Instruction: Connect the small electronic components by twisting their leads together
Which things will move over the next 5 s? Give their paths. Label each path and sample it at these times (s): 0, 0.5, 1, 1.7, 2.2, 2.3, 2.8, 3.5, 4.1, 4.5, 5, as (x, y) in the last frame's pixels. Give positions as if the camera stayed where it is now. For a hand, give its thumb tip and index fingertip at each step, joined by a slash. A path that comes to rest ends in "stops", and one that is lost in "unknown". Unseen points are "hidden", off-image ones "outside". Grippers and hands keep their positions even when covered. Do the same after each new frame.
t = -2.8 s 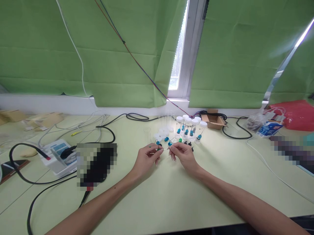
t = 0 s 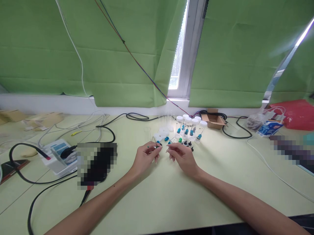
right hand: (169, 150)/(167, 148) (171, 148)/(170, 154) (171, 145)/(172, 155) (171, 148)/(169, 148) (172, 149)/(170, 154) (171, 149)/(171, 155) (168, 148)/(172, 156) (170, 146)/(170, 153) (170, 151)/(168, 154) (170, 150)/(173, 156) (169, 147)/(172, 156)

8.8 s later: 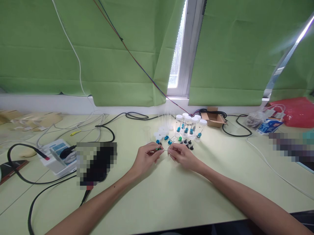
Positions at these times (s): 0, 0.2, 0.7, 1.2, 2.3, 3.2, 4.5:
green component with wire leads: (158, 150) (158, 150) (158, 149) (158, 147) (162, 152) (163, 152) (167, 161)
left hand: (163, 151)/(164, 154) (163, 151)/(164, 154) (163, 149)/(164, 148) (162, 148)/(159, 147) (163, 150)/(162, 150) (165, 154)/(166, 155) (168, 163)/(170, 158)
right hand: (169, 150)/(172, 157) (169, 150)/(172, 157) (169, 149)/(171, 155) (170, 153)/(171, 158) (172, 155)/(171, 157) (169, 148)/(168, 146) (167, 154)/(164, 156)

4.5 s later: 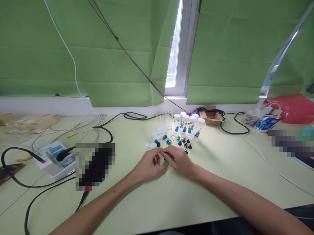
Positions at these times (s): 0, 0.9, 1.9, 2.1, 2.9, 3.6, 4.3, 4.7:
green component with wire leads: (165, 161) (160, 159) (163, 154) (162, 152) stops
left hand: (166, 163)/(169, 158) (162, 160)/(165, 163) (163, 150)/(163, 151) (161, 148)/(162, 150) stops
right hand: (165, 154)/(162, 156) (164, 157)/(161, 157) (182, 143)/(180, 143) (181, 144)/(179, 144) (179, 144)/(179, 145) (179, 145)/(179, 145) (175, 145)/(176, 146) (166, 151)/(167, 152)

